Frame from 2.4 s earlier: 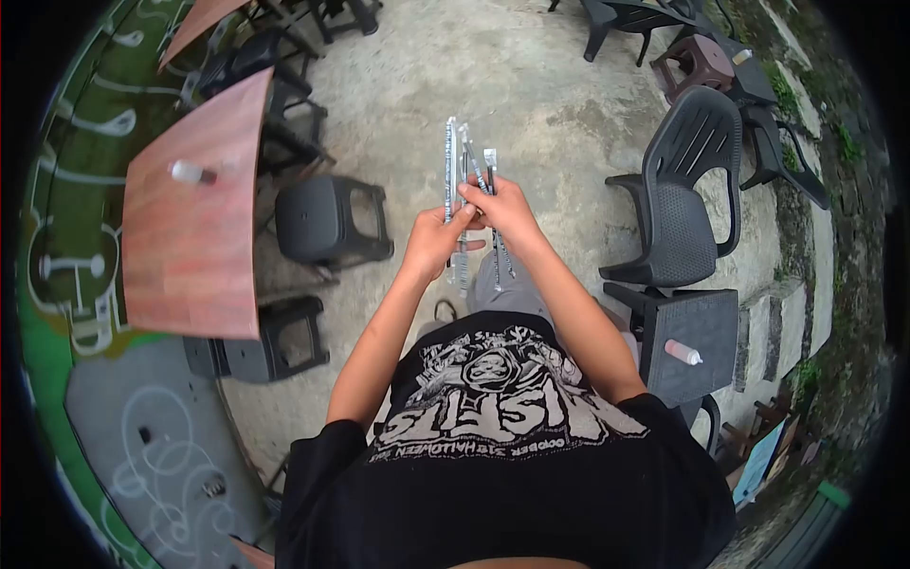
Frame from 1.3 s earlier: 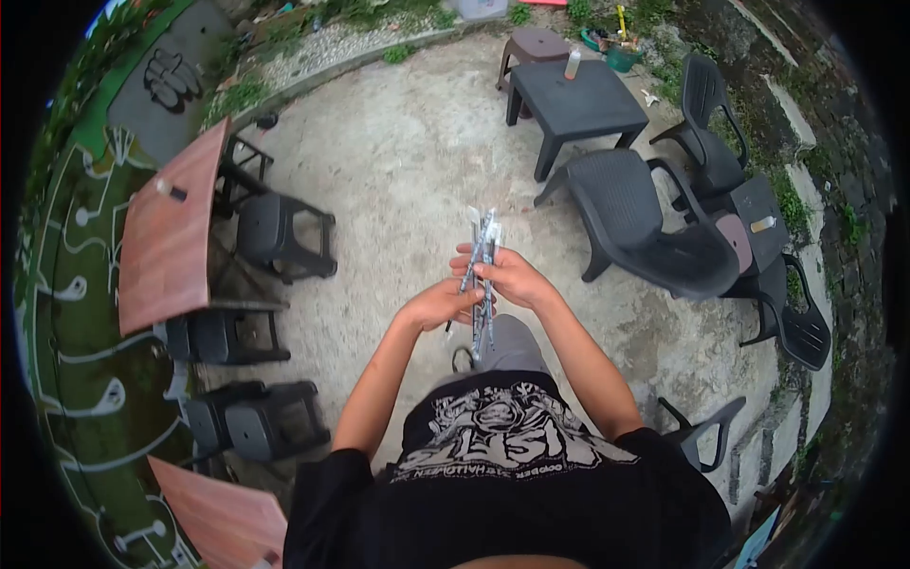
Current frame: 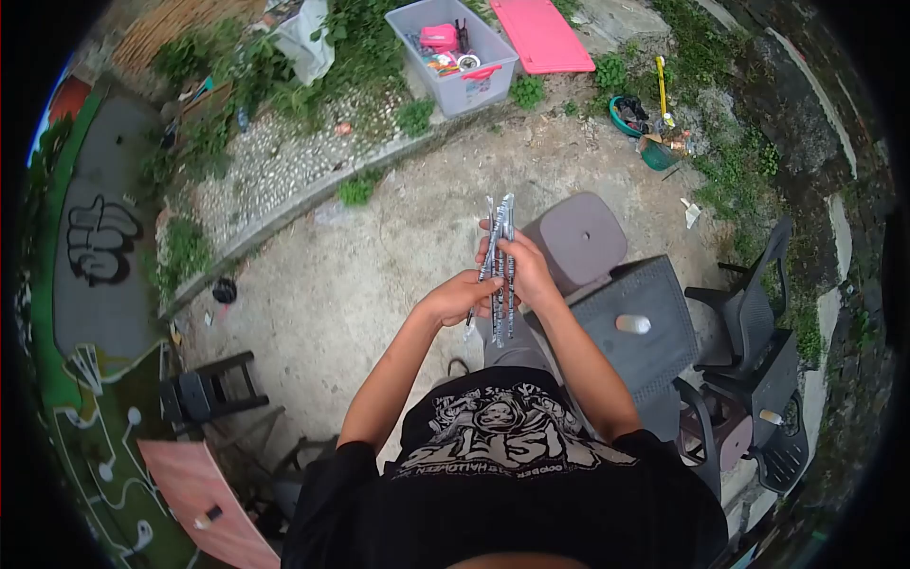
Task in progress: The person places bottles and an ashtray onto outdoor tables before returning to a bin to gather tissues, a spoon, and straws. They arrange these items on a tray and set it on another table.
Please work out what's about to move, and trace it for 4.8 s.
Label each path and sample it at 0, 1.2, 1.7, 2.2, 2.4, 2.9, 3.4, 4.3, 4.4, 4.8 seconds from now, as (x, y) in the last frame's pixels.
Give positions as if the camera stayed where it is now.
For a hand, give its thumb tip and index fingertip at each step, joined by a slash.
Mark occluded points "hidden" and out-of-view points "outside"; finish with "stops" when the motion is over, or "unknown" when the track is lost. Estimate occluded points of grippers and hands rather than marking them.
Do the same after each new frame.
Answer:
bunch of wrapped straws: (499, 267) outside (590, 95) (570, 63) (527, 25) outside outside outside outside (424, 26)
pink plastic tray: (438, 36) (438, 36) (438, 36) (427, 20) (428, 17) outside (455, 1) (443, 3) (442, 3) (421, 34)
left hand: (500, 279)/(509, 288) outside/(472, 6) (442, 39)/(443, 43) (426, 15)/(420, 18) (413, 6)/(407, 8) outside outside outside outside (395, 34)/(393, 37)
right hand: (502, 244)/(485, 226) outside (585, 95)/(590, 99) (559, 63)/(563, 67) (523, 24)/(529, 27) outside outside outside outside (455, 13)/(457, 12)

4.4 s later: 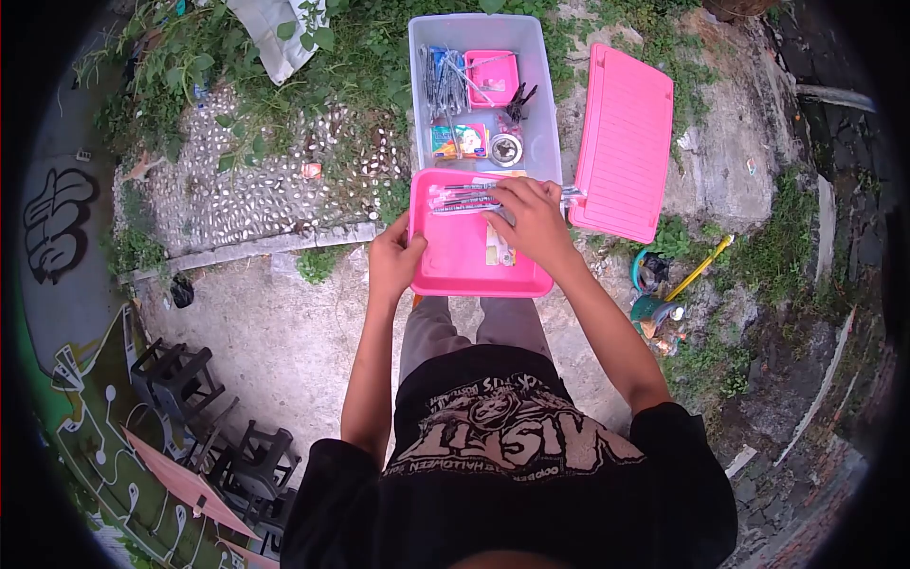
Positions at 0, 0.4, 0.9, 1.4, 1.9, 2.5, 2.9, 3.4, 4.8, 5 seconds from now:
bunch of wrapped straws: (498, 196) (436, 204) (398, 223) (400, 183) (398, 211) (407, 192) (414, 187) (413, 199) (417, 185) (416, 184)
pink plastic tray: (479, 236) (421, 235) (398, 242) (398, 214) (401, 234) (407, 220) (412, 213) (412, 222) (416, 211) (416, 210)
green Tessa tissue pack: (458, 141) (458, 141) (455, 141) (490, 150) (452, 133) (458, 121) (455, 120) (450, 105) (471, 94) (471, 92)
blue and yellow tissue pack: hidden hidden hidden (498, 175) (456, 153) (465, 144) (457, 141) (455, 126) (463, 142) (463, 142)
left hand: (419, 238)/(418, 214) (372, 245)/(371, 233) (360, 255)/(359, 254) (358, 233)/(357, 228) (366, 255)/(364, 249) (371, 238)/(368, 233) (373, 231)/(371, 224) (377, 241)/(373, 235) (380, 228)/(376, 220) (381, 229)/(376, 222)
right hand: (493, 215)/(496, 194) (515, 149)/(521, 141) (471, 154)/(469, 125) (505, 170)/(512, 151) (470, 146)/(468, 119) (475, 129)/(476, 123) (473, 129)/(473, 121) (472, 108)/(470, 99) (480, 102)/(484, 95) (478, 104)/(479, 96)

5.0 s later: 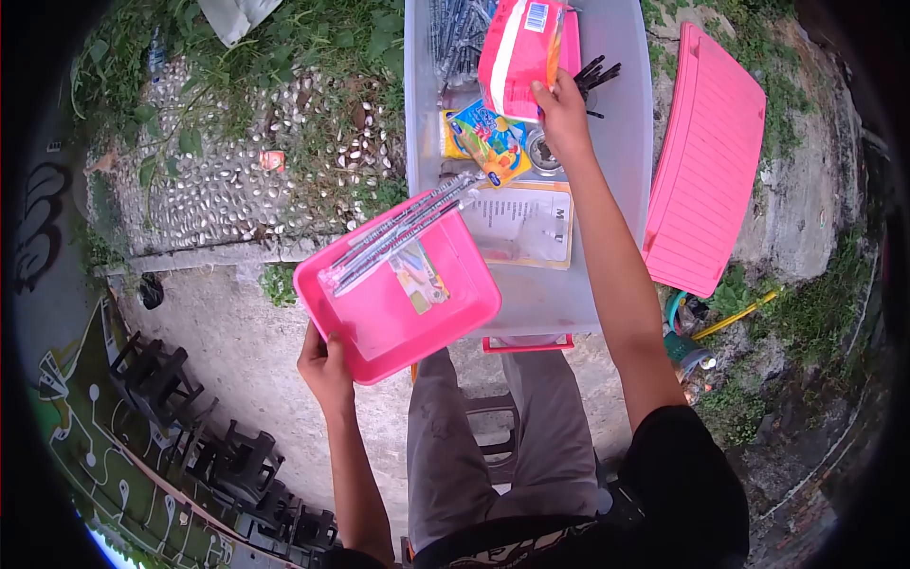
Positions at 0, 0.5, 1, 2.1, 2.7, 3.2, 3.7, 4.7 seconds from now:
bunch of wrapped straws: (401, 233) (426, 181) (371, 196) (353, 218) (356, 217) (354, 220) (352, 222) (348, 224)
pink plastic tray: (398, 289) (418, 249) (376, 263) (367, 281) (370, 280) (368, 283) stops
green Tessa tissue pack: (522, 57) (418, 279) (368, 284) (360, 299) (361, 298) (360, 300) (359, 303) (355, 306)
left hand: (334, 330)/(328, 308) (338, 291)/(334, 266) (306, 313)/(301, 292) (317, 323)/(316, 309) (317, 319)/(318, 307) unknown
right hand: (533, 82)/(535, 67) (491, 305)/(449, 288) (467, 349)/(455, 329) (548, 211)/(543, 200) (546, 213)/(549, 205) (539, 212)/(535, 202) (544, 202)/(540, 193) (532, 222)/(527, 206)

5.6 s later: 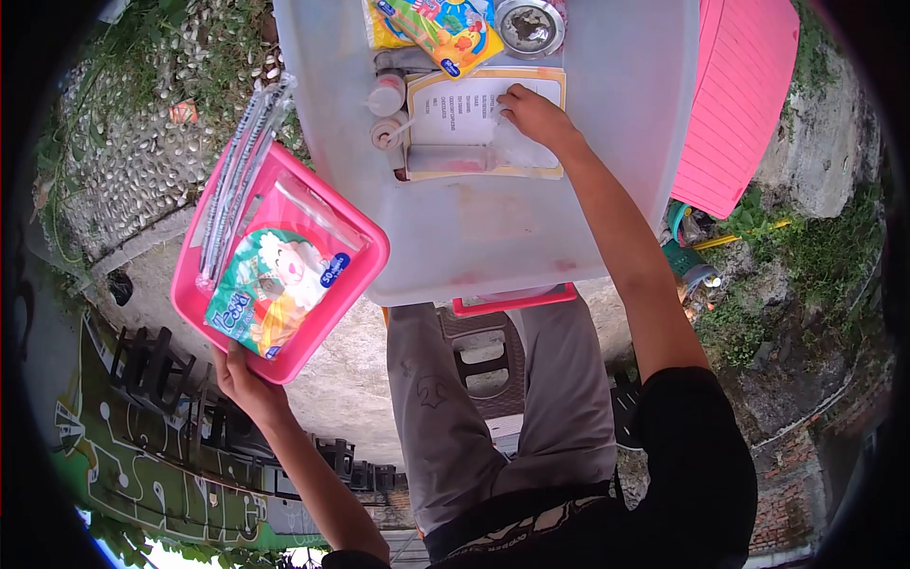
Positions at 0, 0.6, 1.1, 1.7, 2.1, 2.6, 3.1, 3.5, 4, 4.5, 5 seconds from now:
bunch of wrapped straws: (242, 182) (242, 181) (244, 180) (291, 152) (335, 146) (345, 150) (230, 145) (216, 269) (269, 544) (312, 550) (312, 531)
pink plastic tray: (280, 263) (280, 263) (282, 262) (301, 243) (339, 253) (353, 247) (273, 229) (284, 341) (331, 555) (339, 550) (324, 530)
green Tessa tissue pack: (274, 290) (274, 289) (276, 288) (310, 274) (321, 284) (333, 271) (259, 261) (285, 366) (338, 558) (344, 551) (327, 530)
clear plastic spoon: (502, 114) (502, 111) (525, 69) (544, 121) (357, 382) (333, 385) (286, 312) (322, 407) hidden hidden hidden
round metal ashtray: (529, 26) (529, 26) (529, 26) (529, 26) (529, 26) (529, 26) (528, 26) (569, 52) outside outside (232, 528)
round metal ashtray: hidden hidden hidden hidden hidden hidden hidden hidden outside outside (240, 531)
round metal ashtray: hidden hidden hidden hidden hidden hidden hidden hidden hidden outside (240, 536)
left hand: (230, 344)/(227, 321) (231, 344)/(227, 321) (230, 346)/(225, 322) (232, 339)/(216, 303) (260, 341)/(245, 301) (267, 336)/(253, 296) (218, 324)/(216, 297) (268, 435)/(256, 406) outside/(336, 568) (365, 559)/(358, 554) (348, 537)/(346, 533)
right hand: (509, 114)/(502, 102) (513, 107)/(504, 98) (524, 72)/(526, 56) (551, 117)/(532, 128) (376, 372)/(361, 351) (362, 383)/(345, 363) (535, 39)/(550, 43) (588, 69)/(598, 71) unknown

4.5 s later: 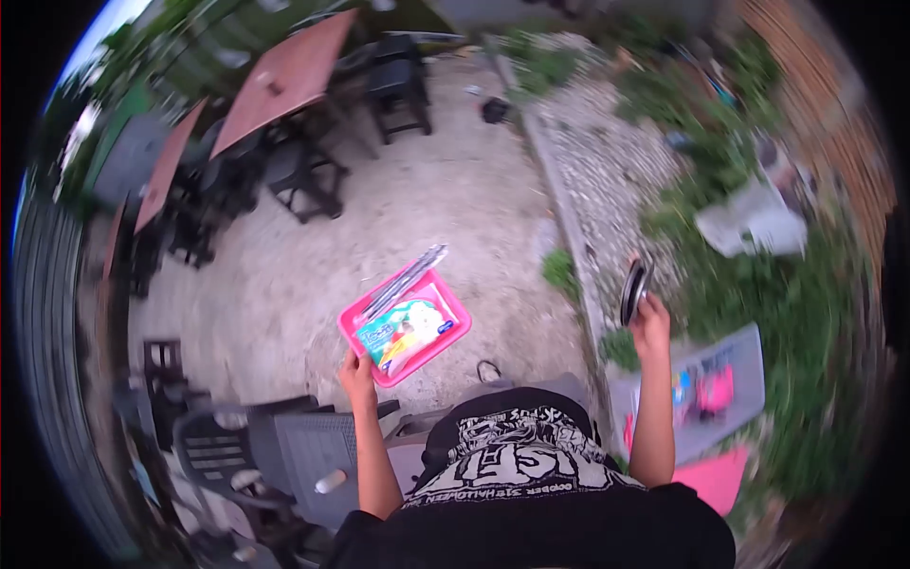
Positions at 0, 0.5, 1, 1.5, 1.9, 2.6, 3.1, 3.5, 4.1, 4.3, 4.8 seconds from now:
bunch of wrapped straws: (405, 282) (292, 242) (235, 197) (218, 160) (215, 156) (174, 204) (150, 240) (136, 267) (119, 273) (114, 275) (107, 279)
pink plastic tray: (405, 326) (304, 268) (242, 211) (222, 172) (218, 164) (175, 213) (153, 244) (139, 269) (121, 277) (116, 278) (108, 282)
green Tessa tissue pack: (404, 333) (305, 274) (243, 214) (221, 174) (217, 166) (175, 216) (153, 245) (139, 270) (121, 278) (116, 279) (109, 282)
clear plastic spoon: hidden hidden hidden hidden hidden (177, 218) (151, 244) (136, 262) (122, 278) hidden hidden
round metal ashtray: (637, 290) (398, 153) (295, 84) (290, 76) (293, 62) (215, 154) (153, 179) (150, 188) (120, 240) (111, 247) (104, 256)
round metal ashtray: (628, 293) (400, 163) (300, 96) (294, 88) (295, 74) stops
round metal ashtray: (633, 292) (406, 161) (306, 91) (300, 84) (303, 69) (231, 164) (167, 185) stops
left hand: (368, 356)/(367, 345) (286, 302)/(284, 297) (229, 234)/(228, 233) (210, 187)/(210, 187) (205, 176)/(205, 178) (166, 228)/(167, 228) (147, 256)/(148, 258) (134, 280)/(135, 282) (117, 287)/(118, 288) (113, 287)/(114, 288) (106, 290)/(107, 291)
right hand: (644, 298)/(639, 292) (409, 152)/(411, 151) (301, 91)/(303, 92) (295, 80)/(298, 79) (300, 62)/(304, 63) (227, 153)/(231, 152) (161, 177)/(162, 177) (158, 184)/(161, 183) (129, 236)/(131, 238) (119, 244)/(121, 244) (111, 249)/(112, 250)

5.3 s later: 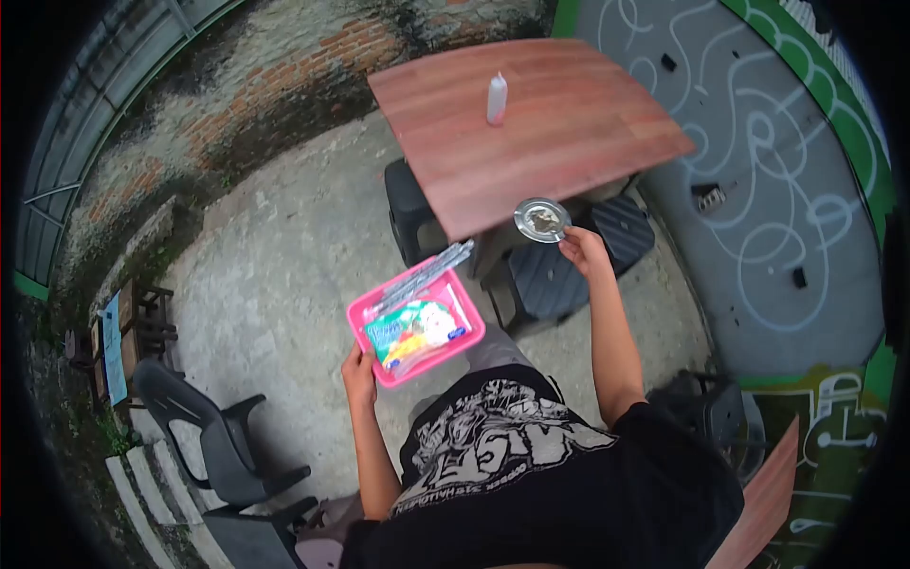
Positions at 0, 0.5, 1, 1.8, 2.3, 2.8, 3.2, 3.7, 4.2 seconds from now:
bunch of wrapped straws: (422, 279) (392, 206) (351, 241) outside outside outside hidden hidden hidden
pink plastic tray: (417, 321) (394, 242) (361, 279) outside outside outside hidden hidden hidden
green Tessa tissue pack: (414, 331) (391, 251) (364, 287) outside outside outside hidden hidden hidden
clear plastic spoon: hidden hidden (382, 305) outside hidden hidden hidden hidden hidden
round metal ashtray: (542, 220) (531, 102) (498, 109) hidden hidden hidden hidden hidden hidden
left hand: (372, 352)/(369, 337) (356, 267)/(354, 258) (333, 316)/(328, 309) outside outside outside unknown
right hand: (572, 228)/(567, 228) (527, 137)/(523, 138) (432, 231)/(429, 237) (417, 472)/(420, 471) outside outside outside unknown

